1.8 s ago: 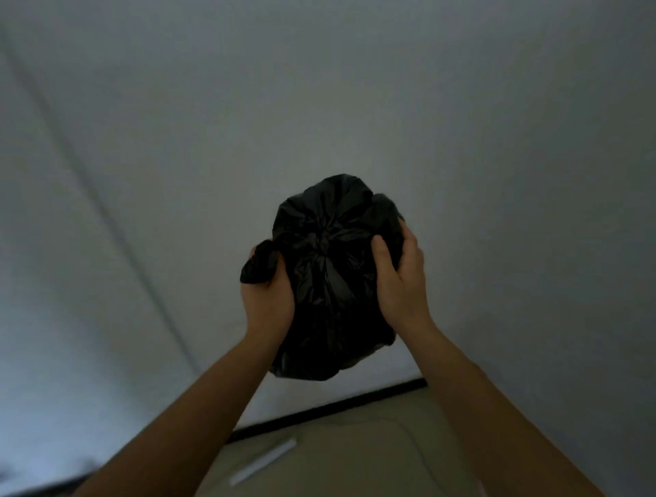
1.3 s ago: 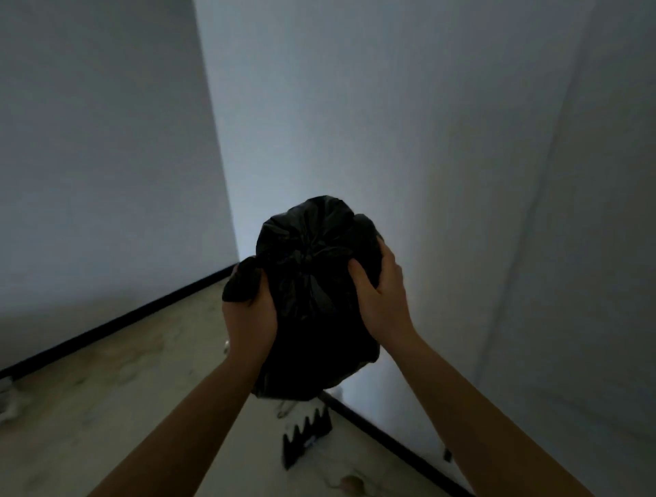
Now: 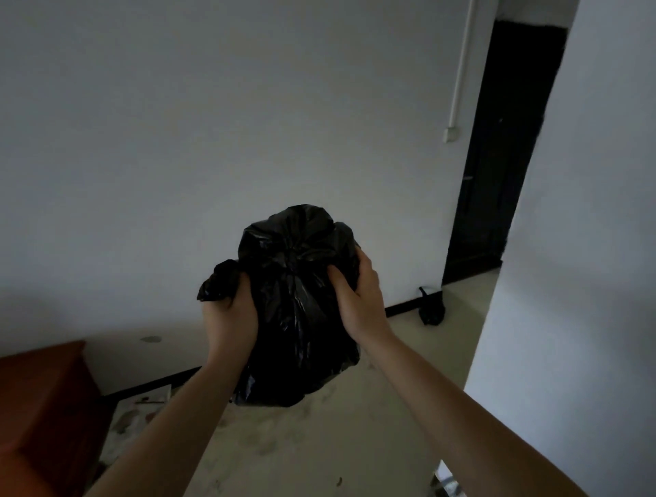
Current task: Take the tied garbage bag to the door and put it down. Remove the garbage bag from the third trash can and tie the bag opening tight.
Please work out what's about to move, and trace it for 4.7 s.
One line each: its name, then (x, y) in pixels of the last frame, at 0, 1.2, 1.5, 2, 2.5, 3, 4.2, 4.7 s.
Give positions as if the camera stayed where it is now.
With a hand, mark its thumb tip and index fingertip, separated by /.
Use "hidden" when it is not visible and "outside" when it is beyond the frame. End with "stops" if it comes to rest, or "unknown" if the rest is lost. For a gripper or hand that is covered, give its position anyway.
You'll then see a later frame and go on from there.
black garbage bag: (294, 305) (379, 192) (393, 192) (425, 220) (420, 285) (409, 315) (427, 208) hidden
left hand: (241, 272)/(248, 287) (364, 184)/(363, 190) (381, 183)/(380, 186) (413, 209)/(412, 213) (412, 269)/(413, 269) (401, 303)/(402, 303) (388, 184)/(379, 180) (296, 186)/(280, 177)
right hand: (331, 263)/(345, 238) (394, 183)/(404, 180) (405, 181)/(414, 180) (433, 207)/(436, 206) (430, 266)/(430, 266) (419, 306)/(423, 306) (399, 179)/(399, 171) (308, 178)/(300, 164)

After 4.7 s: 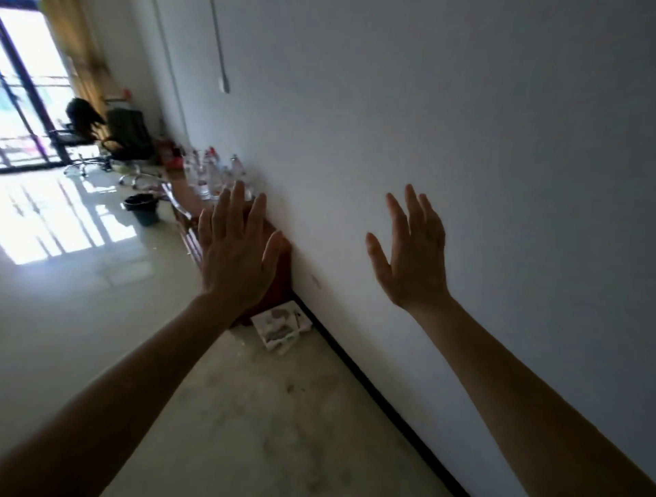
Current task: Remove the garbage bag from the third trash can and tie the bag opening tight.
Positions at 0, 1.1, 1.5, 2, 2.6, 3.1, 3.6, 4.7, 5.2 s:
left hand: (276, 232)/(256, 196) (50, 149)/(27, 132) (36, 124)/(22, 112) (30, 110)/(20, 101) (24, 105)/(19, 99) (72, 111)/(70, 107) (91, 127)/(89, 127) (128, 204)/(131, 208) (130, 193)/(134, 194)
right hand: (371, 235)/(391, 197) (102, 148)/(104, 127) (85, 127)/(90, 110) (68, 117)/(72, 102) (59, 113)/(61, 102) (94, 116)/(101, 110) (112, 131)/(121, 129) (148, 199)/(149, 208) (142, 204)/(144, 207)

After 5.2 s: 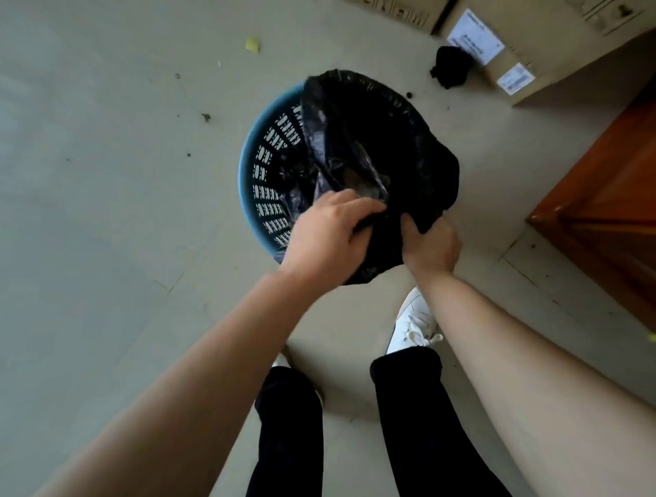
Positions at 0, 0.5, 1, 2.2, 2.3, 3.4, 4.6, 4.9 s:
black garbage bag: (369, 169) (363, 153) (389, 198) (398, 179) (406, 178) outside (204, 271) (202, 279)
left hand: (366, 223)/(380, 206) (219, 158)/(202, 187) (161, 74)/(184, 102) (342, 110)/(344, 119) (286, 113)/(303, 130) outside (161, 225)/(155, 210) (144, 225)/(140, 246)
right hand: (407, 211)/(417, 216) (507, 178)/(496, 176) (626, 92)/(608, 94) (479, 171)/(469, 172) (511, 164)/(498, 163) outside (189, 223)/(207, 218) (194, 249)/(209, 242)

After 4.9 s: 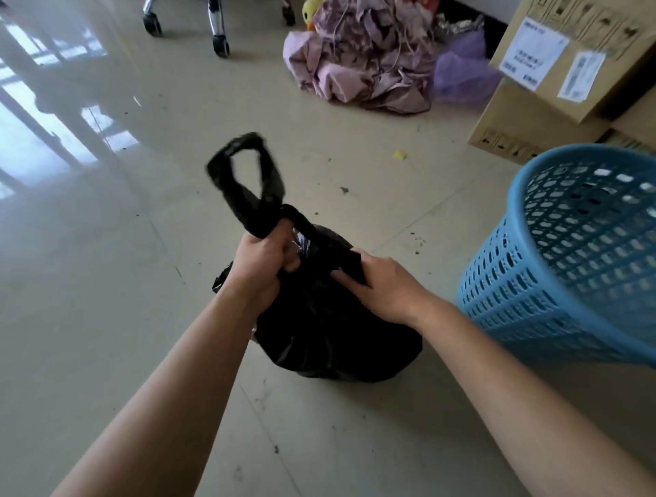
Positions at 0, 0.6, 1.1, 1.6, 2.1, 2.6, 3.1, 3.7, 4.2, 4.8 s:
black garbage bag: (330, 313) (329, 302) (340, 317) (355, 317) (342, 303) (334, 299) (333, 293) (348, 308) (348, 286) (341, 293)
left hand: (293, 220)/(282, 236) (311, 251)/(294, 244) (323, 231)/(304, 267) (355, 229)/(332, 282) (304, 211)/(350, 231) (328, 240)/(336, 226) (307, 231)/(326, 223) (287, 231)/(279, 222) (269, 222)/(260, 215) (268, 229)/(228, 257)
right hand: (333, 270)/(347, 272) (375, 222)/(382, 233) (348, 266)/(369, 267) (377, 161)/(370, 187) (404, 156)/(399, 165) (367, 239)/(372, 207) (370, 245)/(369, 255) (379, 195)/(334, 232) (418, 197)/(412, 202) (394, 216)/(388, 252)

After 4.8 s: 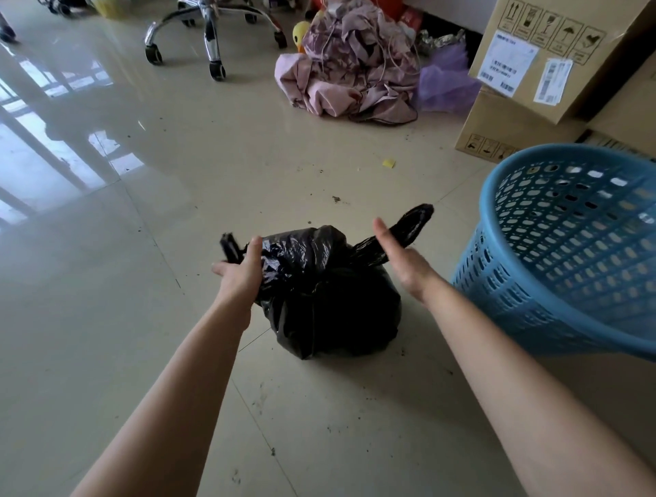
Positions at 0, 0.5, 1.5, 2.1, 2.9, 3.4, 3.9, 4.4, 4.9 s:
black garbage bag: (330, 295) (334, 276) (338, 292) (325, 297) (323, 307) (322, 309) (325, 316) (326, 308) (322, 304)
left hand: (259, 237)/(223, 265) (292, 230)/(295, 234) (290, 229)/(302, 238) (282, 238)/(288, 251) (284, 224)/(280, 243) (314, 262)/(321, 255) (317, 232)/(325, 256) (269, 211)/(284, 240) (299, 234)/(261, 247)
right hand: (374, 219)/(375, 255) (376, 211)/(362, 227) (356, 239)/(362, 262) (357, 236)/(352, 261) (335, 262)/(336, 269) (337, 250)/(329, 254) (342, 178)/(332, 195) (375, 170)/(371, 185) (376, 200)/(398, 218)

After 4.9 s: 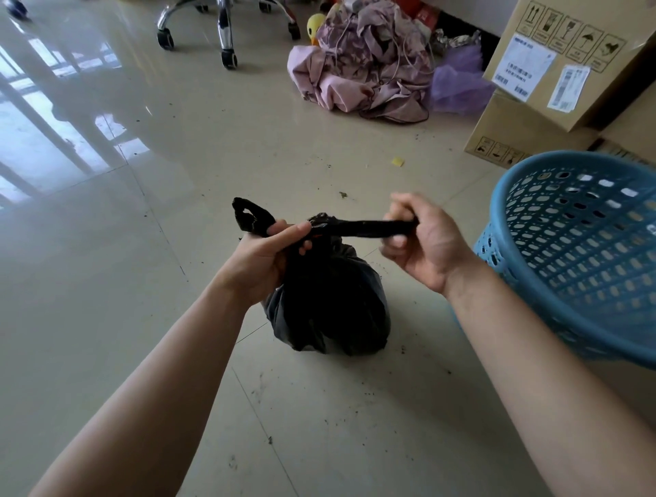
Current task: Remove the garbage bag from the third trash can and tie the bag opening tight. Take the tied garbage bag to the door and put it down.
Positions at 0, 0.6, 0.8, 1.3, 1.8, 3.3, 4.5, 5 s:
black garbage bag: (328, 297) (331, 293) (331, 300) (306, 313) (314, 309) (326, 288) (324, 282) (311, 249)
left hand: (308, 227)/(270, 237) (324, 261)/(296, 238) (310, 259)/(281, 237) (277, 238)/(267, 242) (297, 255)/(300, 234) (275, 216)/(281, 216) (282, 278)/(290, 290) (218, 260)/(238, 292)
right hand: (387, 197)/(409, 216) (342, 272)/(332, 224) (346, 267)/(344, 263) (329, 257)/(349, 283) (341, 254)/(337, 250) (364, 233)/(369, 231) (357, 272)/(367, 271) (367, 233)/(382, 235)

